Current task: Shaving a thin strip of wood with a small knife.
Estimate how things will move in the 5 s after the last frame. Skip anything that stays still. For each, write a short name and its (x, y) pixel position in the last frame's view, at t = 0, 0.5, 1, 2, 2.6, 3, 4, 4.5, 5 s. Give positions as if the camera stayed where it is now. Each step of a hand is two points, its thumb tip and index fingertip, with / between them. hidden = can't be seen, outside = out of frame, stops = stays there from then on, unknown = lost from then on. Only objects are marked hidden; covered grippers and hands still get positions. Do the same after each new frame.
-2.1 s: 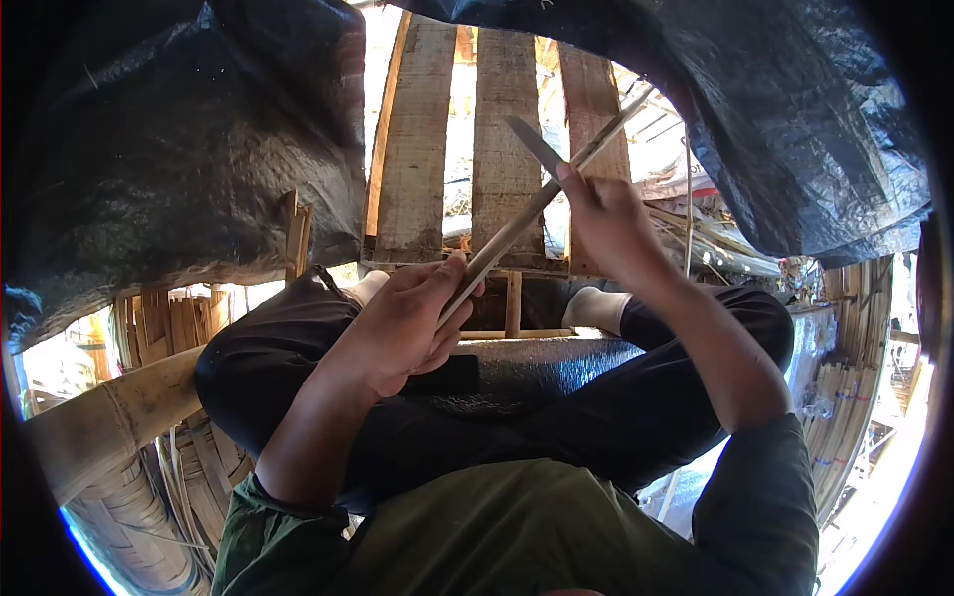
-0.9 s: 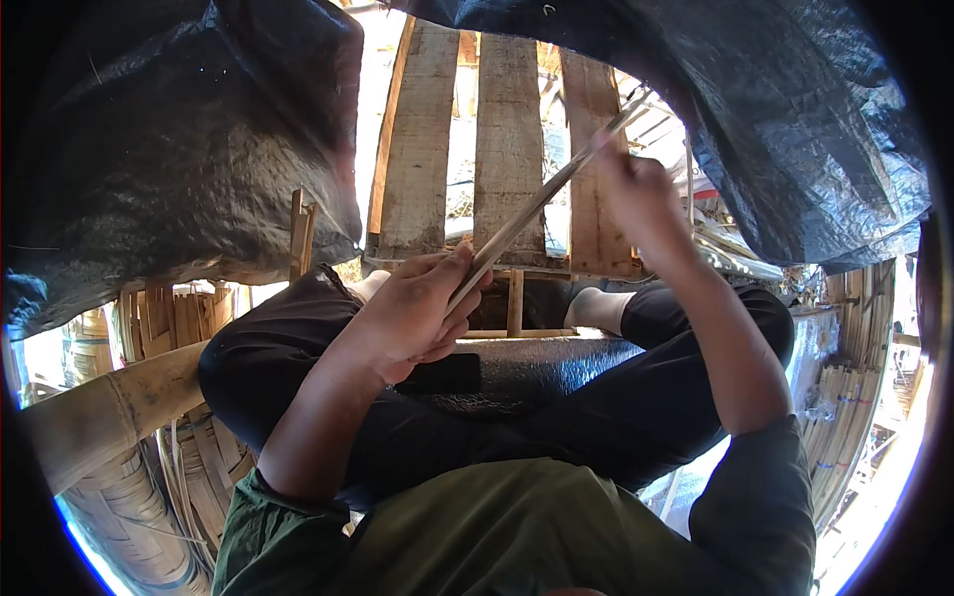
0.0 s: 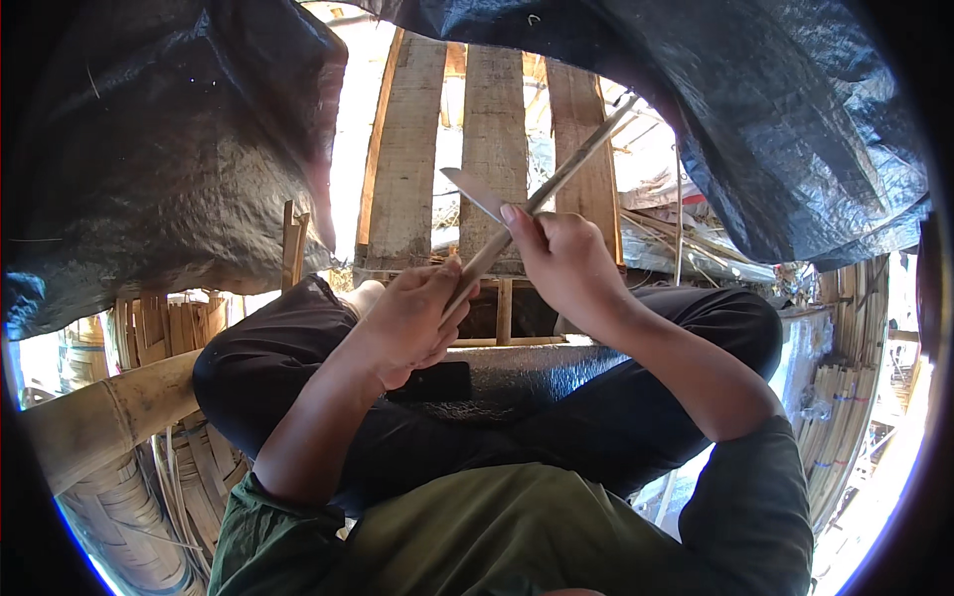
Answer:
small knife with pink handle: (499, 210) (490, 230) (489, 222) (478, 235) (486, 247) (485, 246) (492, 257) (498, 238) (538, 198)
left hand: (457, 253)/(478, 292) (449, 254)/(472, 291) (453, 267)/(473, 294) (450, 267)/(473, 291) (445, 273)/(444, 296) (449, 282)/(462, 301) (430, 290)/(469, 293) (424, 292)/(467, 292) (425, 303)/(468, 300)
right hand: (519, 201)/(543, 255) (520, 211)/(543, 263) (515, 209)/(536, 258) (505, 215)/(531, 271) (499, 273)/(520, 280) (519, 275)/(524, 254) (547, 249)/(537, 220) (562, 230)/(552, 213) (564, 218)/(564, 204)

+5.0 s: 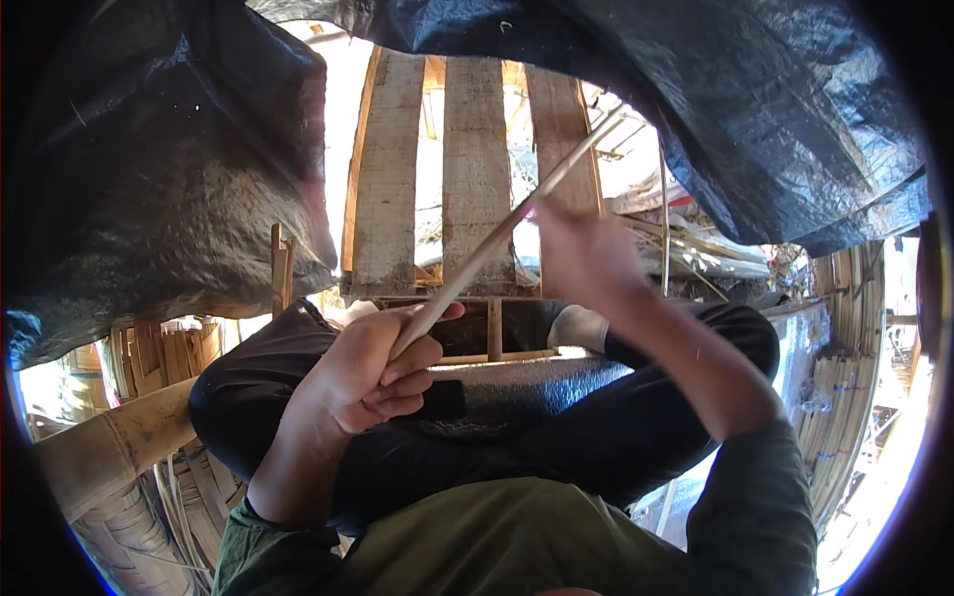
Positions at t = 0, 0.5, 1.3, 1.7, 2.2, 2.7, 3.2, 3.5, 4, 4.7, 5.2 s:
long thin bamboo strip: (501, 232) (505, 232) (509, 228) (509, 240) (499, 263) (517, 247) (448, 228) (432, 224) (433, 260) (398, 274) (445, 215)
small knife with pink handle: (522, 210) (538, 204) (524, 225) (554, 160) (489, 189) (498, 190) (512, 176) (511, 165) (474, 187) (528, 164) (608, 120)
left hand: (415, 321)/(457, 316) (411, 307)/(456, 315) (437, 347)/(442, 319) (372, 415)/(379, 409) (346, 411)/(400, 404) (370, 390)/(410, 338) (379, 310)/(387, 295) (466, 388)/(489, 340) (318, 331)/(311, 295) (133, 462)/(63, 384) (284, 313)/(276, 287)
right hand: (549, 229)/(548, 215) (562, 234)/(552, 223) (542, 252)/(551, 240) (563, 202)/(570, 161) (527, 211)/(521, 203) (535, 217)/(525, 200) (541, 191)/(539, 192) (533, 192)/(533, 185) (495, 218)/(502, 211) (563, 187)/(553, 172) (629, 161)/(633, 148)

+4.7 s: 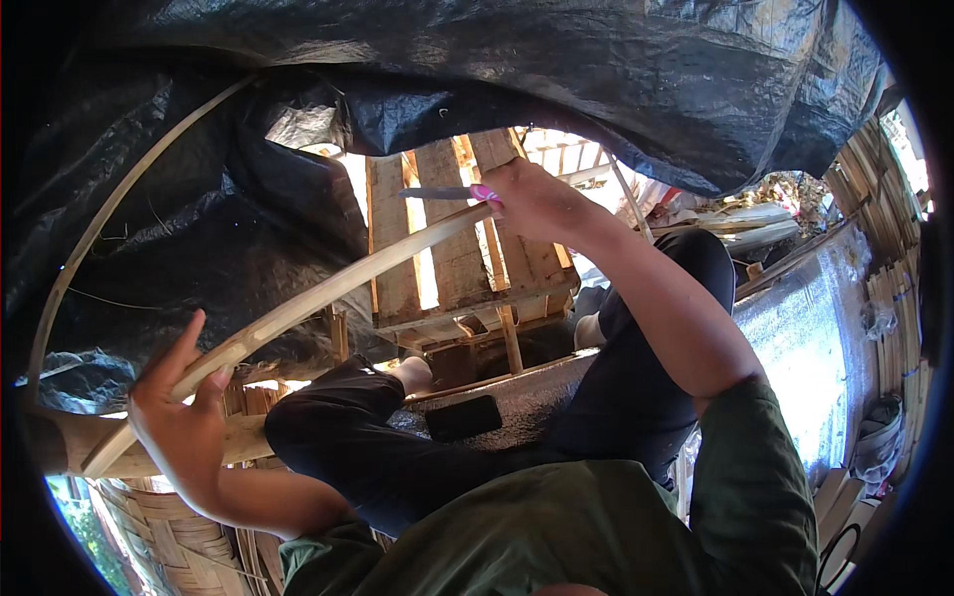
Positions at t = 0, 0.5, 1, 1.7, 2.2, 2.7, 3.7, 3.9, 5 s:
long thin bamboo strip: (380, 261) (421, 240) (424, 261) (419, 276) (428, 267) (431, 269) (426, 277) stops
small knife with pink handle: (467, 194) (529, 144) (528, 164) (508, 206) (479, 233) (475, 247) (499, 221) (496, 218) (473, 250)
left hand: (217, 379)/(189, 313) (328, 310)/(323, 297) (376, 295)/(366, 303) (395, 302)/(378, 311) (393, 300)/(379, 309) (399, 299)/(387, 310) (394, 304)/(383, 318) stops
right hand: (496, 200)/(486, 193) (557, 166)/(556, 156) (546, 172)/(545, 171) (509, 202)/(527, 225) (486, 226)/(507, 252) (486, 250)/(495, 255) (499, 241)/(508, 267) (495, 240)/(507, 250) (484, 260)/(495, 260)

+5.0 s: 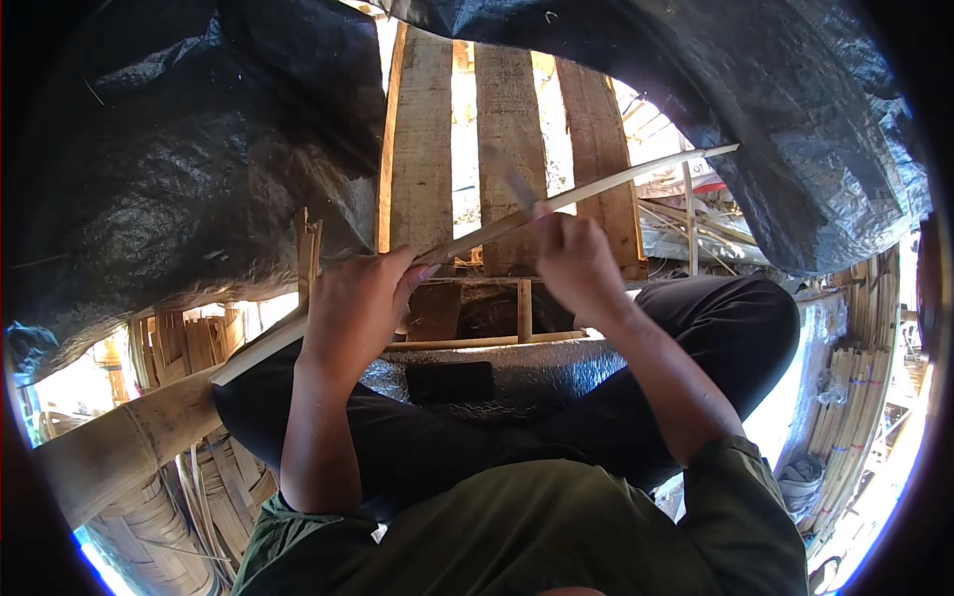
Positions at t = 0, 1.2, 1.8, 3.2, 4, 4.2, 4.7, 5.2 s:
long thin bamboo strip: (477, 238) (461, 250) (467, 240) (469, 248) (489, 240) (474, 247) (414, 227) (423, 241)
small knife with pink handle: (532, 203) (553, 189) (574, 186) (585, 179) (548, 209) (576, 188) (539, 187) (537, 160)
left hand: (421, 268)/(404, 272) (413, 280)/(396, 288) (411, 273)/(391, 278) (413, 275)/(398, 283) (427, 273)/(408, 280) (429, 272)/(407, 283) (364, 263)/(343, 278) (410, 260)/(393, 268)
right hand: (546, 223)/(554, 223) (561, 199)/(563, 251) (554, 225)/(575, 207) (590, 194)/(575, 227) (552, 240)/(558, 243) (582, 190)/(583, 240) (547, 189)/(552, 232) (550, 177)/(554, 200)

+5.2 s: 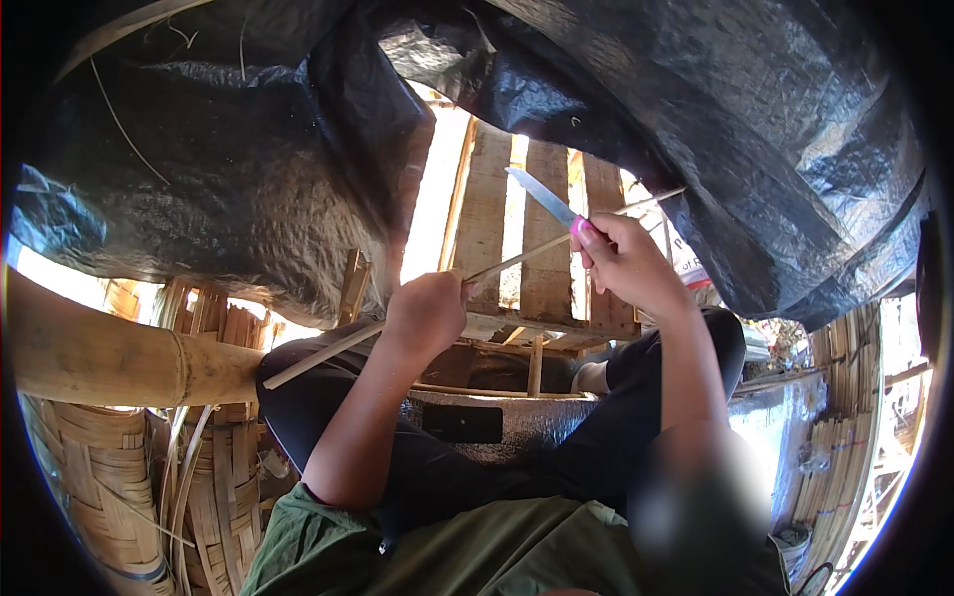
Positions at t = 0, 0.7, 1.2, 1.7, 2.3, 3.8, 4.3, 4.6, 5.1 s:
small knife with pink handle: (572, 221) (577, 228) (567, 230) (551, 240) (584, 232) (564, 237) (547, 249) (557, 244) (556, 246)
left hand: (469, 287)/(450, 295) (475, 292)/(454, 300) (474, 295)/(452, 299) (473, 295)/(453, 299) (471, 301)/(452, 302) (464, 303)/(450, 302) (469, 306)/(453, 307) (472, 301)/(457, 303) (476, 299)/(459, 303)
right hand: (580, 230)/(579, 250) (581, 224)/(588, 252) (570, 227)/(581, 263) (556, 240)/(569, 277) (586, 234)/(590, 250) (571, 239)/(572, 267) (560, 250)/(565, 277) (563, 239)/(568, 266) (562, 246)/(571, 275)

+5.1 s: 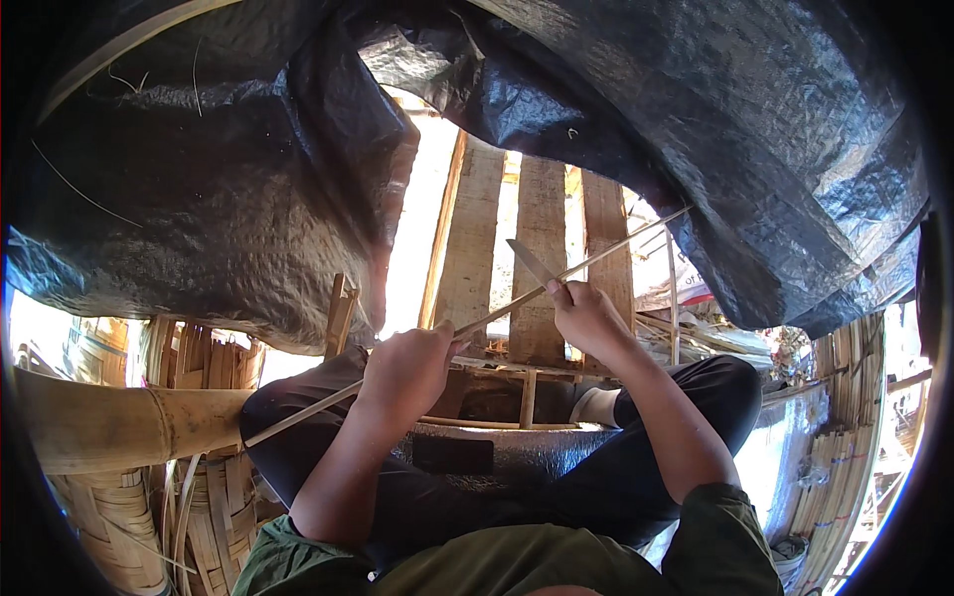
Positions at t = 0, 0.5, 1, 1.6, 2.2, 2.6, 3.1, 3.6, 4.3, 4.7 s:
small knife with pink handle: (547, 279) (548, 288) (571, 271) (534, 295) (529, 305) (566, 285) (604, 258) (589, 267) stops
right hand: (553, 280)/(563, 309) (558, 287)/(561, 305) (578, 269)/(582, 294) (549, 298)/(553, 321) (544, 313)/(549, 335) (573, 289)/(578, 309) (609, 262)/(607, 283) (594, 271)/(594, 288) (597, 264)/(599, 282) (600, 262)/(599, 280)

